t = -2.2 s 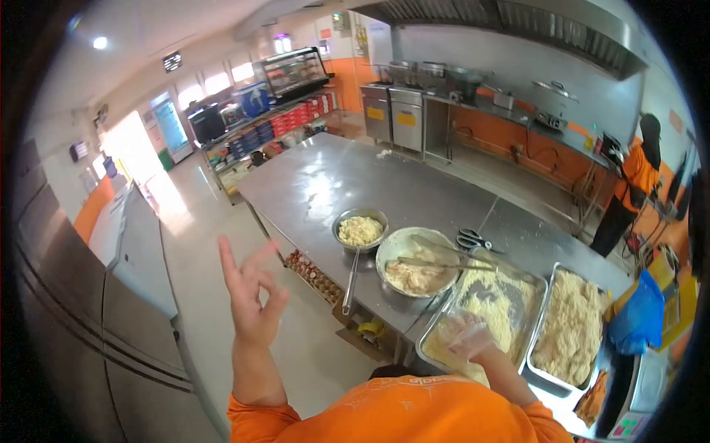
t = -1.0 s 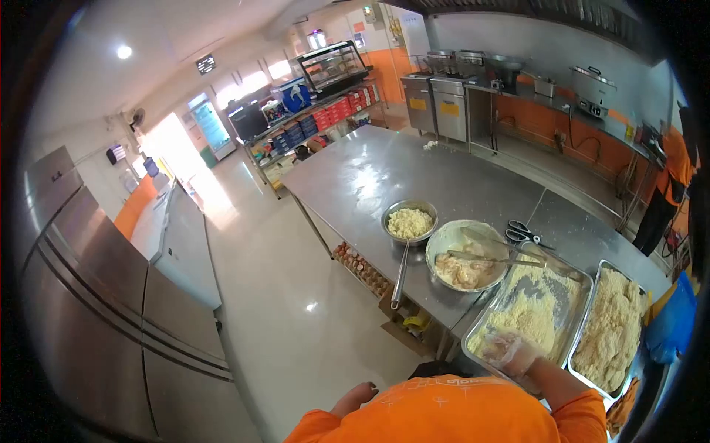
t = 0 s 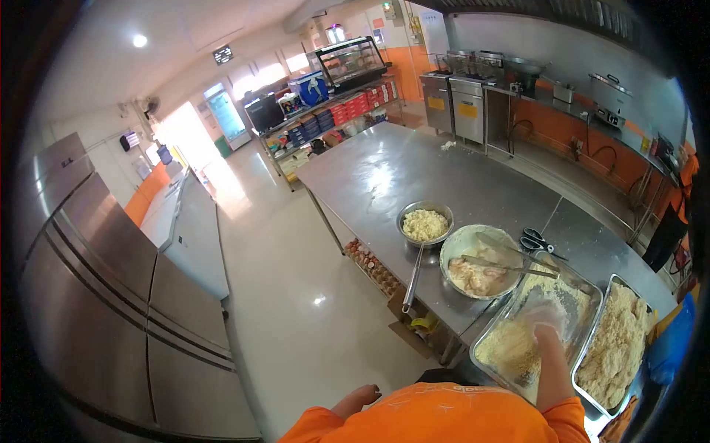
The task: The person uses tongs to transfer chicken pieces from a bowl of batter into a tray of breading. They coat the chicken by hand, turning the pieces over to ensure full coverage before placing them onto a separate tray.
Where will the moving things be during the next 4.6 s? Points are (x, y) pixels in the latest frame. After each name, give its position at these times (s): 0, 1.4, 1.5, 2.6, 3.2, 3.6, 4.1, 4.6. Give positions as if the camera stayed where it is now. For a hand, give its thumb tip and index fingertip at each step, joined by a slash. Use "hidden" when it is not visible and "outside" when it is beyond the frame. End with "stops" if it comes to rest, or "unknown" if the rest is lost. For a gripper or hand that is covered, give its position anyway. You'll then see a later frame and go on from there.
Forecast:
breaded chicken piece: hidden hidden hidden hidden (535, 325) (543, 331) (545, 336) (544, 323)
left hand: (380, 394)/(376, 390) (364, 281)/(358, 281) (376, 329)/(371, 326) (386, 340)/(385, 338) (358, 387)/(354, 387) (377, 389)/(374, 386) (377, 391)/(374, 388) (377, 382)/(373, 378)
right hand: (532, 313)/(535, 305) (534, 330)/(539, 321) (529, 328)/(533, 324) (520, 321)/(530, 308) (532, 304)/(537, 304) (542, 311)/(546, 305) (551, 319)/(556, 316) (544, 305)/(551, 300)

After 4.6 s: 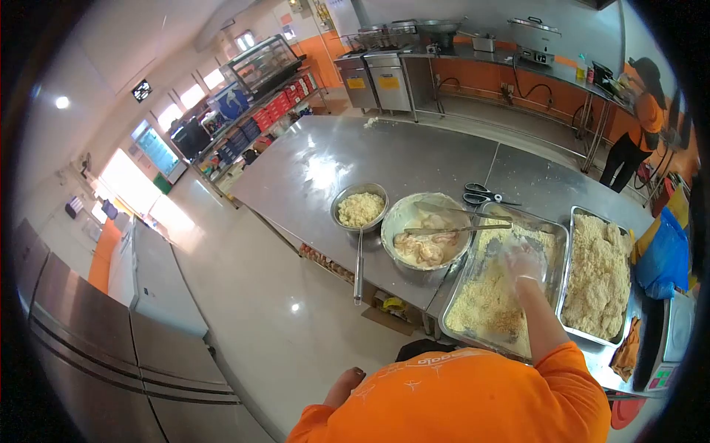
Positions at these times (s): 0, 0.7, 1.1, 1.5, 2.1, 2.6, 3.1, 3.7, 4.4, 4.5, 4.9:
breaded chicken piece: (511, 275) (510, 281) (510, 280) (513, 291) (507, 288) (507, 288) (508, 287) (508, 288) (502, 288) (502, 289) (508, 290)
right hand: (505, 257)/(512, 249) (504, 256)/(511, 244) (509, 260)/(516, 250) (520, 264)/(529, 255) (505, 261)/(512, 246) (506, 258)/(514, 246) (512, 258)/(522, 251) (516, 268)/(521, 258) (502, 266)/(505, 269) (500, 268)/(504, 271) (510, 270)/(513, 270)

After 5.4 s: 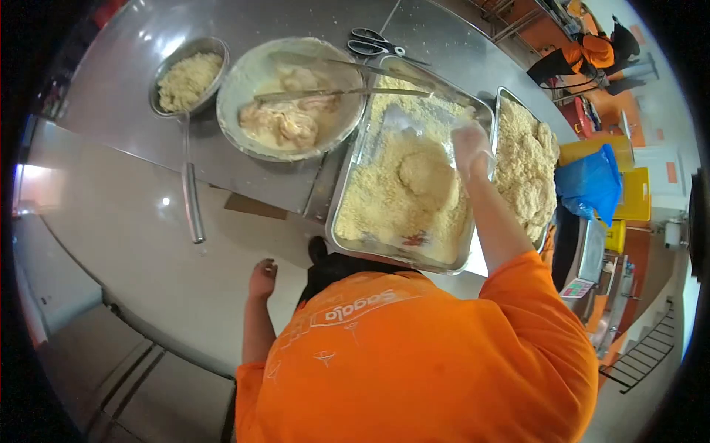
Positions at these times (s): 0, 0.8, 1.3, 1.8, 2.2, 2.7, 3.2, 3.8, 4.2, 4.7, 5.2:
left hand: (275, 266)/(272, 262) (276, 274)/(273, 271) (262, 311)/(256, 307) (265, 295)/(261, 291) (263, 310)/(257, 307) (267, 297)/(261, 294) (263, 303)/(258, 301) (256, 295)/(251, 293) (260, 296)/(256, 294) (262, 297)/(257, 294) (261, 310)/(255, 306)
right hand: (457, 141)/(454, 140) (394, 114)/(389, 107) (366, 232)/(353, 208) (374, 227)/(363, 214) (433, 168)/(429, 162) (439, 156)/(436, 138) (402, 156)/(404, 133) (402, 224)/(400, 181) (402, 194)/(406, 157) (381, 212)/(376, 179) (412, 227)/(414, 205)

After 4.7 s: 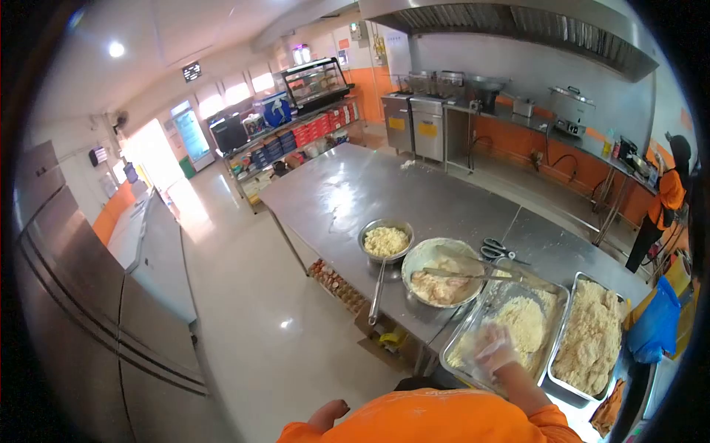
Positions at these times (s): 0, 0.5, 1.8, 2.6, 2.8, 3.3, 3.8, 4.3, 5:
breaded chicken piece: hidden hidden hidden (511, 318) (521, 322) (517, 327) (512, 321) (521, 328) (525, 326)
left hand: (351, 409)/(347, 407) (344, 416)/(340, 413) (357, 395)/(353, 393) (354, 405)/(350, 403) (366, 390)/(363, 388) (361, 390)/(358, 387) (381, 381)/(377, 379) (379, 398)/(376, 397) (354, 398)/(355, 396)
right hand: (478, 352)/(480, 332) (495, 361)/(499, 351) (538, 309)/(539, 307) (507, 298)/(515, 291) (519, 301)/(526, 299) (521, 321)/(521, 318) (507, 300)/(507, 297) (518, 309)/(521, 307) (533, 303)/(529, 304)

